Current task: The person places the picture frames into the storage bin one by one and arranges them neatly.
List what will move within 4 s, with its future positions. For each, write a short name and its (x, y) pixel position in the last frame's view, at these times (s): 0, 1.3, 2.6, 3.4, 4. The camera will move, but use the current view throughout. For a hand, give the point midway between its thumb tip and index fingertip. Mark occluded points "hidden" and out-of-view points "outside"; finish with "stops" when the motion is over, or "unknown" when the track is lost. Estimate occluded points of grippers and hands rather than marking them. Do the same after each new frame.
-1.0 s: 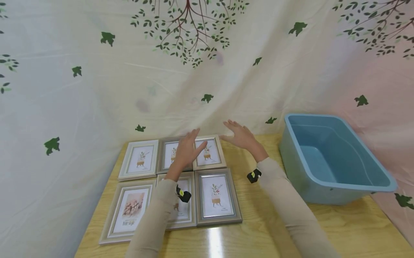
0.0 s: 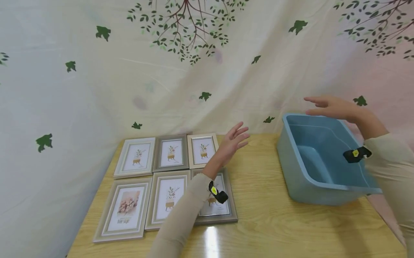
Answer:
blue plastic storage bin: (327, 158) (327, 158) (280, 154) (260, 150) (260, 150)
left hand: (244, 128) (287, 144) (244, 138) (227, 135) (226, 135)
right hand: (304, 105) (345, 131) (303, 133) (284, 128) (283, 129)

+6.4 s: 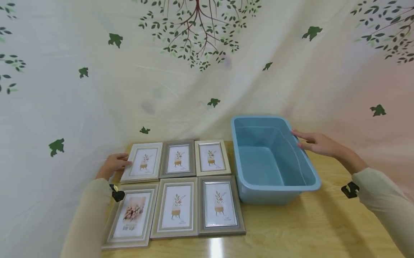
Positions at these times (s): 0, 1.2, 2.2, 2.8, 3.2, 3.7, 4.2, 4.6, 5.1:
small white picture frame: (144, 162) (143, 160) (143, 157) (144, 153) (146, 149) (148, 142) (158, 128) (179, 117) (211, 109)
left hand: (129, 159) (130, 157) (132, 146) (135, 140) (137, 136) (133, 131) (138, 121) (159, 111) (191, 104)

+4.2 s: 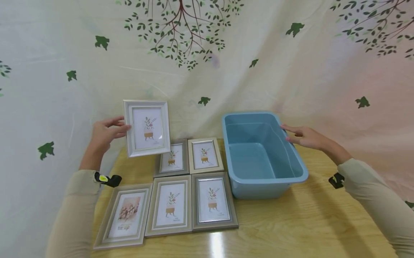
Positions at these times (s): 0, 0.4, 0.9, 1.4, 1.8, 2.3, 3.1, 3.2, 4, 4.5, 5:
small white picture frame: (148, 128) (168, 116) (199, 107) (222, 100) (238, 102) (250, 105) (251, 116) (251, 117) (251, 124) (251, 127) (249, 132)
left hand: (128, 122) (148, 111) (180, 103) (202, 96) (220, 97) (232, 100) (237, 108) (237, 109) (242, 116) (241, 120) (239, 117)

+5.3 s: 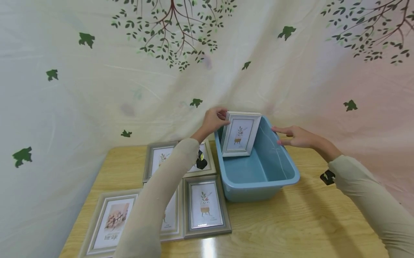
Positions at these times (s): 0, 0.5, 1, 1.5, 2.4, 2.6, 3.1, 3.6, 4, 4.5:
left hand: (229, 117) (227, 118) (225, 117) (226, 117) (226, 113) (226, 113) (208, 115) (174, 126) (155, 136) (147, 146)

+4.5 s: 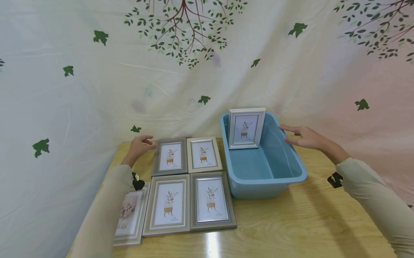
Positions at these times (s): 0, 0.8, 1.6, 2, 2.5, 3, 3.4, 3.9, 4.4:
left hand: (155, 142) (156, 151) (158, 152) (158, 152) (158, 151) (157, 149) (159, 148) (158, 144) (159, 138)

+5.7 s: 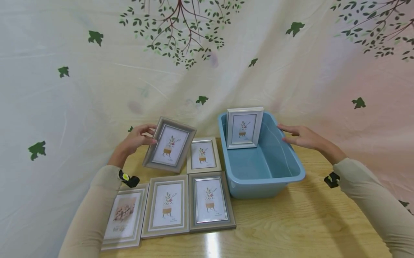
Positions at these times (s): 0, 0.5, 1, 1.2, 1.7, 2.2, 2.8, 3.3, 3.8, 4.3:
small gray picture frame: (170, 145) (170, 137) (173, 125) (176, 123) (187, 116) (205, 109) (216, 106) (222, 100) (240, 96) (255, 105)
left hand: (158, 134) (155, 126) (157, 115) (160, 113) (171, 106) (188, 98) (202, 92) (206, 87) (221, 85) (236, 94)

